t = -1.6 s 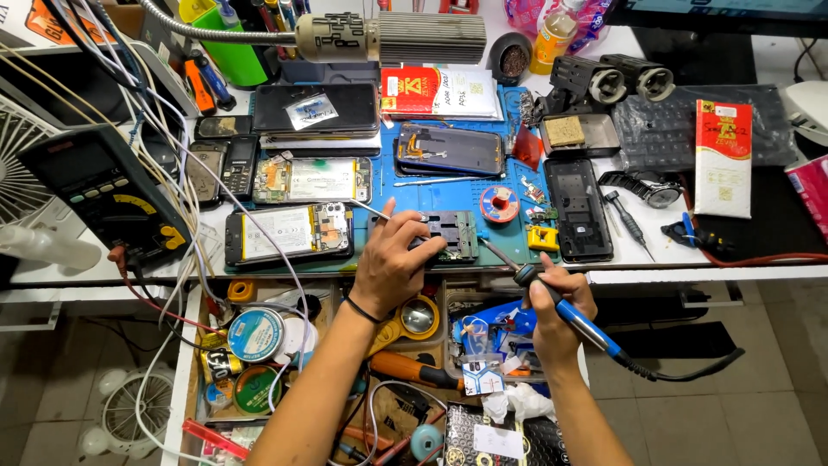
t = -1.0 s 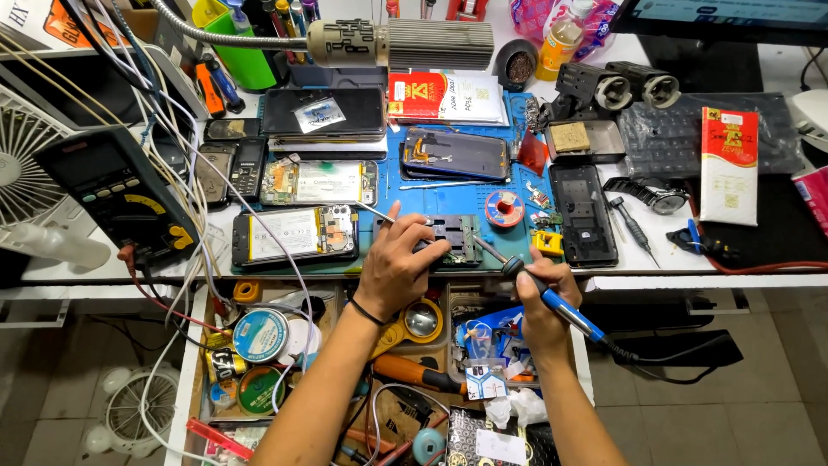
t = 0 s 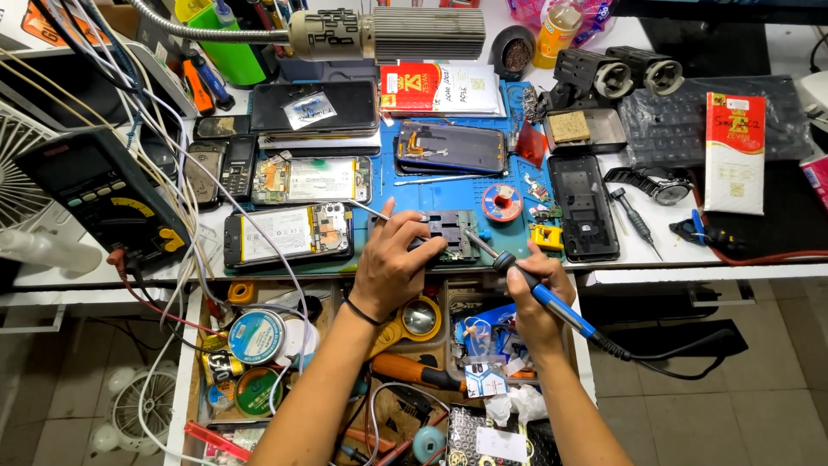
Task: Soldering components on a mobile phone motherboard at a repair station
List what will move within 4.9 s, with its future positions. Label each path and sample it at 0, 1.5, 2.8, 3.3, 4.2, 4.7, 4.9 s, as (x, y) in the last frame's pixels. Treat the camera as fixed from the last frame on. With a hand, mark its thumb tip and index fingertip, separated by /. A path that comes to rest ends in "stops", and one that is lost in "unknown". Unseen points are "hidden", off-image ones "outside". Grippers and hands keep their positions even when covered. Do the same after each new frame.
blue soldering iron: (538, 290) (579, 285) (538, 309) stops
right hand: (508, 267)/(516, 269) (568, 273)/(571, 270) (509, 295)/(517, 292) stops

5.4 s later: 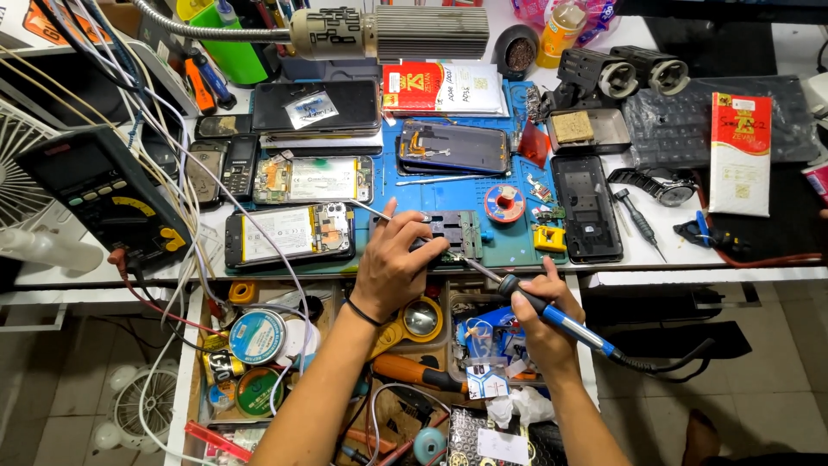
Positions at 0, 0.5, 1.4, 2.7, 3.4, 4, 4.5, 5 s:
blue soldering iron: (542, 307) (553, 305) (542, 284) (546, 285) (576, 288) (607, 303) (606, 296) (590, 303)
left hand: (426, 244)/(443, 247) (426, 245)/(443, 247) (427, 244)/(444, 247) (426, 244)/(445, 247) (425, 240)/(446, 235) (390, 293)/(394, 276) unknown
right hand: (515, 293)/(522, 292) (530, 289)/(534, 288) (515, 264)/(525, 264) (521, 267)/(529, 267) (558, 267)/(561, 272) (603, 280)/(602, 290) (602, 278)/(602, 287) (586, 282)/(587, 291)

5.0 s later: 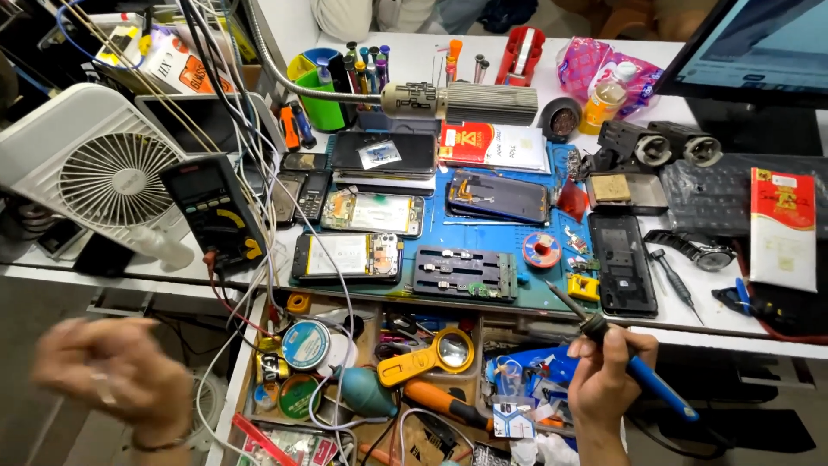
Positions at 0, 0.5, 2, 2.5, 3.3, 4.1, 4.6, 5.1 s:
blue soldering iron: (620, 352) (616, 350) (592, 334) (593, 329) (593, 340) (581, 340) stops
thin metal tweezers: hidden hidden hidden (386, 235) (423, 264) stops
left hand: (107, 336)/(83, 332) (512, 443)/(523, 448) (452, 281)/(470, 275) (428, 262)/(444, 250) (464, 281)/(476, 280) (469, 287)/(478, 287) stops
right hand: (615, 331)/(617, 340) (608, 330)/(609, 338) (577, 316)/(580, 314) (578, 315)/(581, 313) (578, 318)/(581, 321) (561, 319)/(564, 324) stops

